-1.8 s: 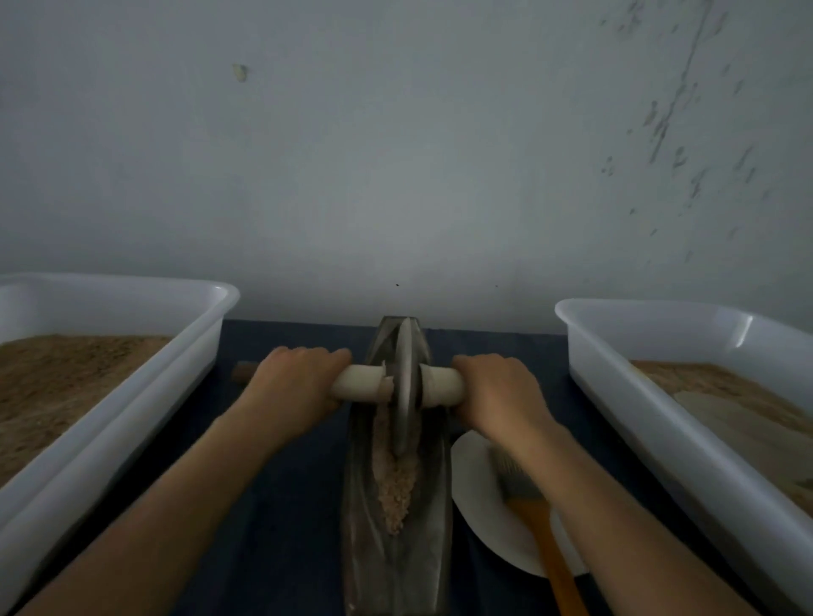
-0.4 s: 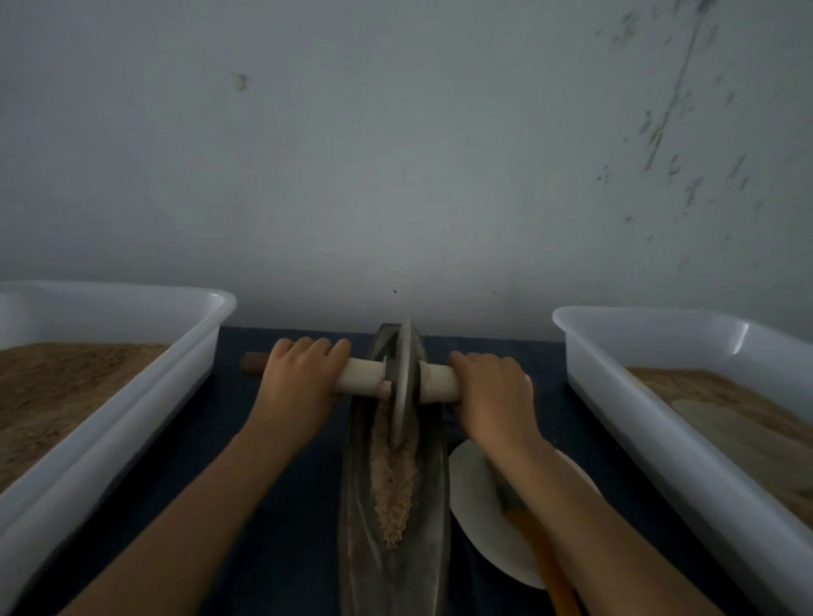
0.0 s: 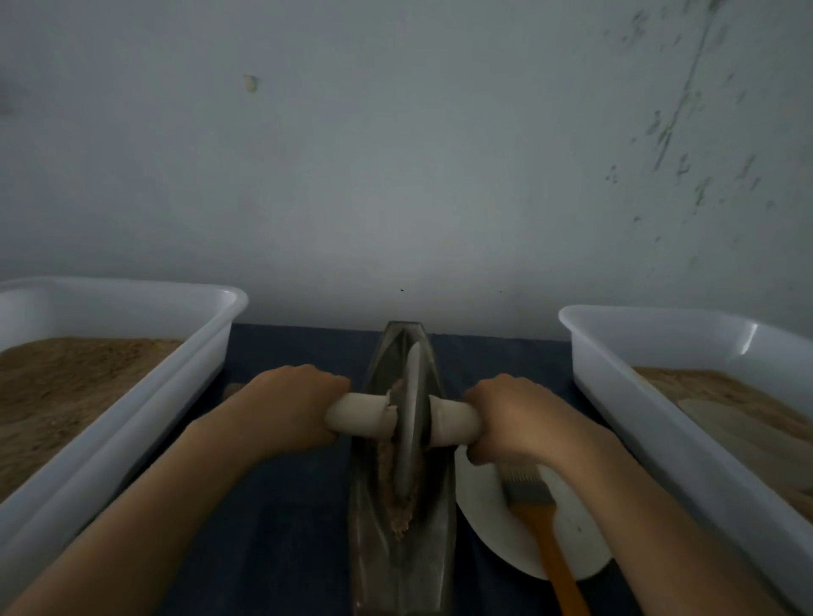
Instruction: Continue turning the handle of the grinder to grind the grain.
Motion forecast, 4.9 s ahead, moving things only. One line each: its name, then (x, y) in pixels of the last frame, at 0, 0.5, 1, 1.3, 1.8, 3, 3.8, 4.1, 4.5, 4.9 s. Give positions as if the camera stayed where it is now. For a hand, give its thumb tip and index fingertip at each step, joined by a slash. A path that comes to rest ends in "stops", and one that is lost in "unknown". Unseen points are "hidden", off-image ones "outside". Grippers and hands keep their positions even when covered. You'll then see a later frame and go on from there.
metal grinding wheel with white-wrapped handle: (410, 419) (406, 395) (410, 392) (413, 437) (408, 382) (411, 373) (411, 437) (408, 387) (410, 379) (414, 437)
left hand: (343, 426)/(351, 398) (343, 408)/(347, 382) (350, 392)/(347, 370) (332, 451)/(348, 426) (352, 384)/(351, 359) (358, 372)/(357, 344) (327, 467)/(342, 441) (350, 398)/(352, 373) (354, 382)/(355, 355) (333, 456)/(343, 438)
right hand: (461, 449)/(470, 435) (452, 407)/(451, 397) (459, 400)/(459, 391) (478, 475)/(480, 460) (450, 384)/(449, 379) (451, 380)/(453, 366) (481, 468)/(475, 451) (452, 400)/(453, 383) (454, 392)/(455, 378) (477, 474)/(477, 457)

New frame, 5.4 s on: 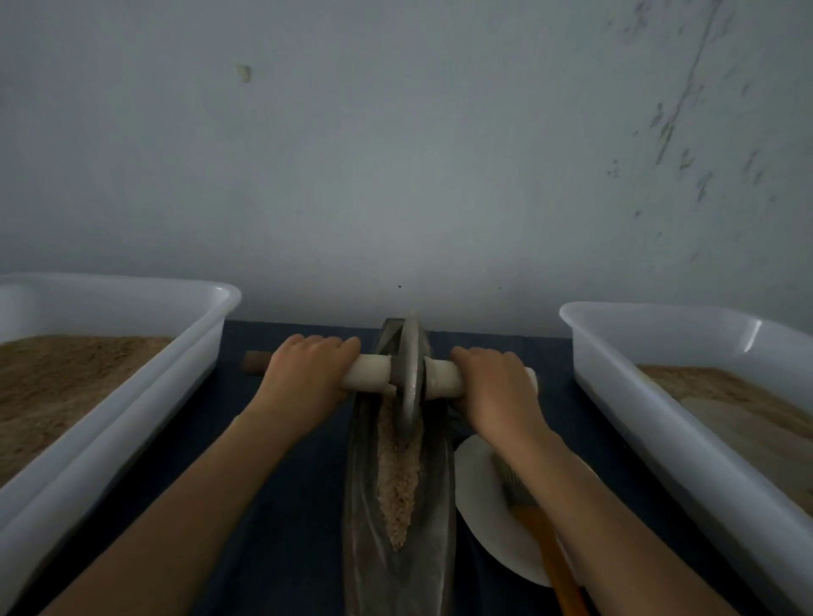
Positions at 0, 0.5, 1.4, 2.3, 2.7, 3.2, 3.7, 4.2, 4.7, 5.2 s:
metal grinding wheel with white-wrapped handle: (409, 376) (409, 439) (408, 390) (409, 366) (411, 410) (411, 422) (411, 369) (412, 434) (406, 374) (405, 426)
left hand: (360, 374)/(360, 349) (328, 461)/(345, 435) (346, 400)/(349, 371) (358, 364)/(357, 339) (343, 423)/(354, 392) (335, 447)/(349, 422) (357, 373)/(358, 344) (324, 462)/(336, 441) (355, 376)/(355, 349) (332, 454)/(345, 423)
right hand: (448, 379)/(448, 366) (475, 477)/(483, 462) (455, 405)/(455, 394) (452, 369)/(450, 357) (462, 444)/(463, 425) (463, 455)/(461, 436) (450, 379)/(451, 365) (475, 468)/(479, 454) (444, 383)/(446, 364) (465, 454)/(471, 440)

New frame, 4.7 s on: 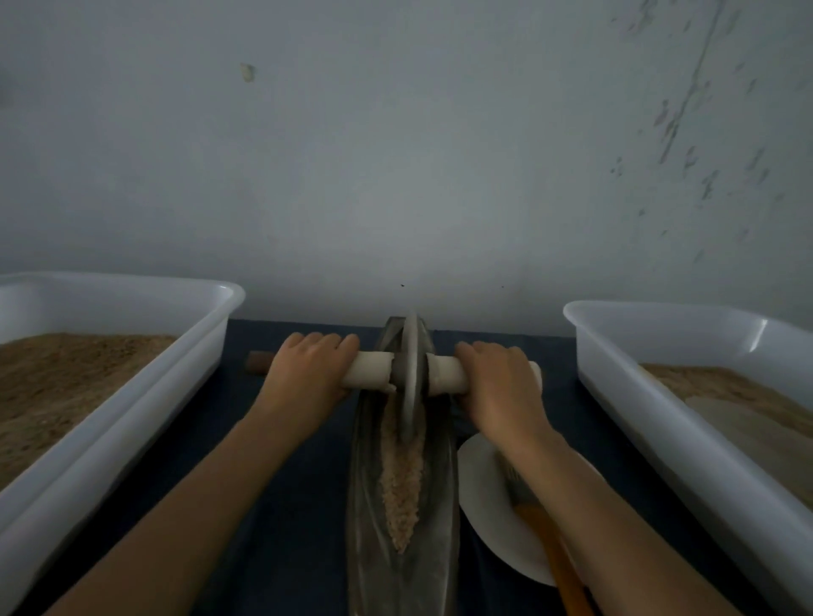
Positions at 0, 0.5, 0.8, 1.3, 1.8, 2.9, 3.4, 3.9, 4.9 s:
metal grinding wheel with white-wrapped handle: (409, 373) (408, 425) (408, 412) (409, 387) (411, 417) (411, 417) (408, 376) (413, 430) (414, 439)
left hand: (359, 375)/(358, 348) (335, 452)/(348, 422) (340, 435)/(351, 408) (352, 393)/(351, 365) (340, 442)/(351, 414) (346, 435)/(351, 409) (357, 381)/(359, 351) (346, 450)/(354, 424) (344, 456)/(350, 428)
right hand: (447, 382)/(449, 363) (468, 453)/(475, 439) (457, 433)/(456, 416) (455, 397)/(453, 382) (460, 440)/(455, 422) (473, 443)/(464, 421) (453, 386)/(456, 368) (480, 465)/(477, 448) (481, 467)/(469, 446)

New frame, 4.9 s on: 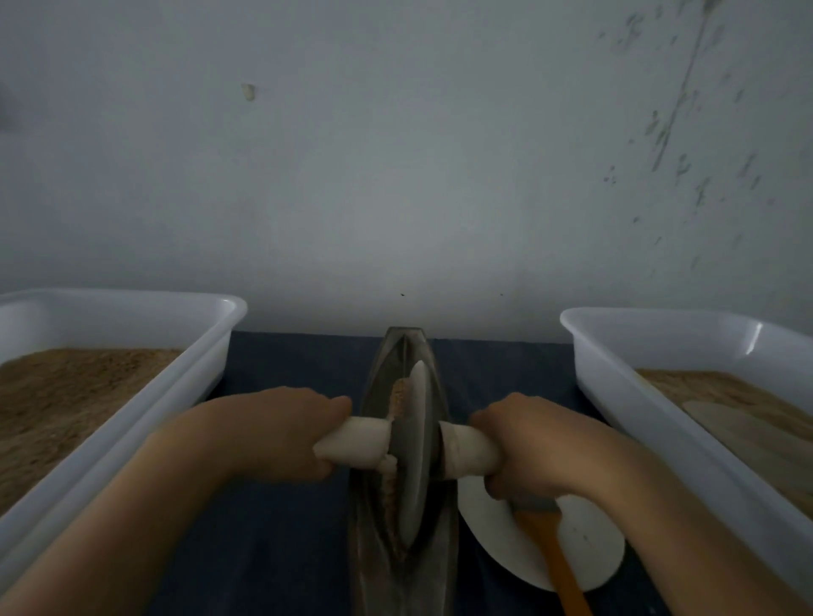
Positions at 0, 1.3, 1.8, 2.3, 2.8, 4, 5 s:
metal grinding wheel with white-wrapped handle: (414, 447) (408, 418) (410, 397) (412, 437) (410, 392) (409, 398) (407, 390)
left hand: (346, 465)/(352, 437) (351, 432)/(358, 407) (356, 403)/(362, 373) (347, 451)/(353, 428) (353, 405)/(363, 370) (357, 405)/(363, 373) (354, 397)/(360, 366)
right hand: (480, 474)/(469, 453) (450, 419)/(449, 393) (452, 409)/(452, 387) (478, 458)/(470, 440) (448, 404)/(453, 381) (460, 411)/(456, 390) (458, 400)/(458, 381)

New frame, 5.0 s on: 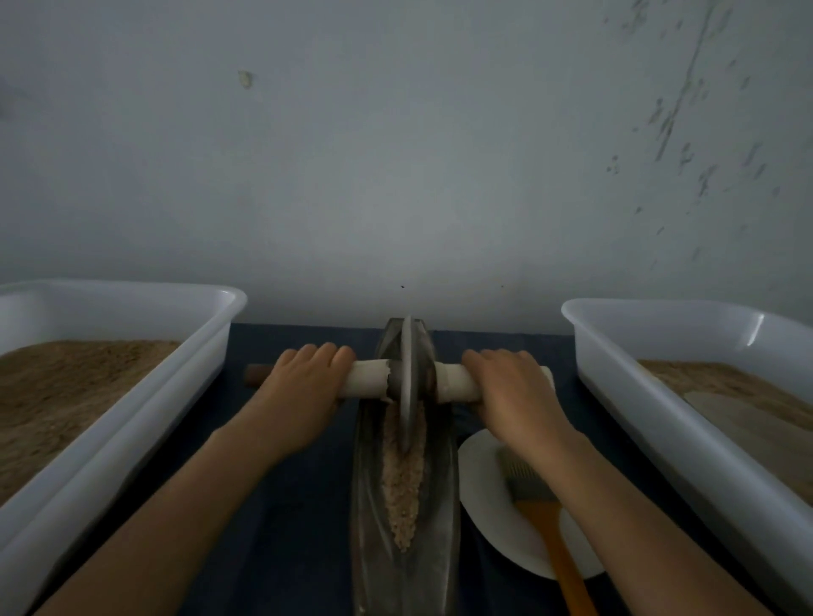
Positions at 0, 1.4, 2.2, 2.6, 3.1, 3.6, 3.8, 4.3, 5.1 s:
metal grinding wheel with white-wrapped handle: (408, 381) (412, 423) (408, 374) (411, 420) (412, 382) (408, 407) (414, 426) (406, 377) (409, 422)
left hand: (355, 389)/(361, 358) (346, 431)/(356, 401) (353, 378)/(362, 349) (344, 437)/(352, 401) (357, 384)/(356, 360) (347, 419)/(350, 391) (342, 438)/(354, 402) (359, 377)/(357, 353) (336, 442)/(352, 411)
right hand: (459, 392)/(459, 372) (482, 447)/(470, 426) (459, 384)/(460, 366) (477, 428)/(471, 410) (457, 393)/(460, 377) (465, 412)/(460, 390) (481, 429)/(475, 414) (459, 376)/(458, 362) (476, 435)/(473, 421)

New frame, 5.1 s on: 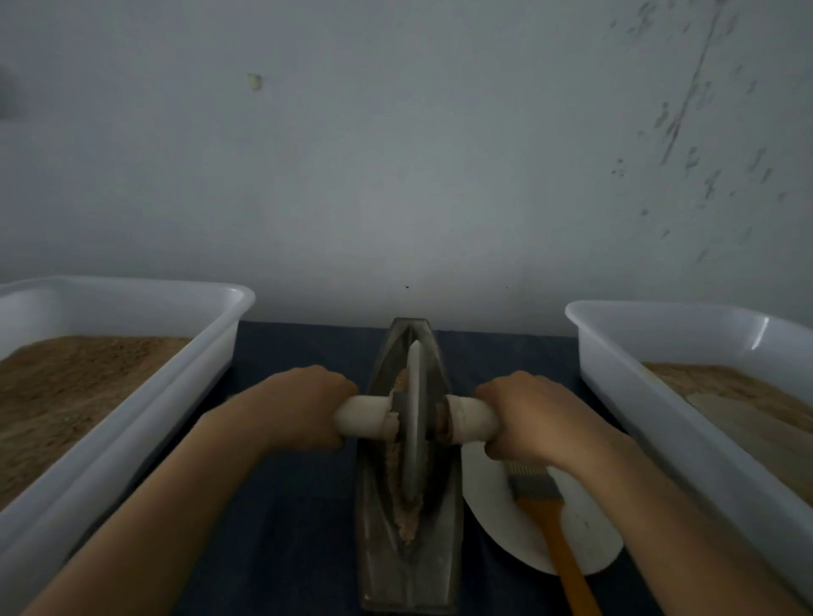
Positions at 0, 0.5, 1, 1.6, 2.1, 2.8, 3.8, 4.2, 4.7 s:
metal grinding wheel with white-wrapped handle: (414, 419) (413, 381) (415, 430) (416, 380) (417, 429) (418, 394) (417, 383) (420, 434) (414, 373)
left hand: (342, 438)/(358, 407) (361, 382)/(358, 358) (335, 448)/(353, 418) (359, 381)/(362, 357) (338, 445)/(354, 417) (356, 397)/(359, 370) (365, 388)/(365, 359) (344, 447)/(353, 418) (361, 380)/(367, 350)
right hand: (480, 432)/(477, 419) (458, 392)/(464, 375) (494, 456)/(493, 446) (464, 391)/(466, 373) (500, 460)/(491, 444) (477, 412)/(476, 396) (469, 402)/(474, 382) (511, 480)/(505, 464) (464, 390)/(468, 368)

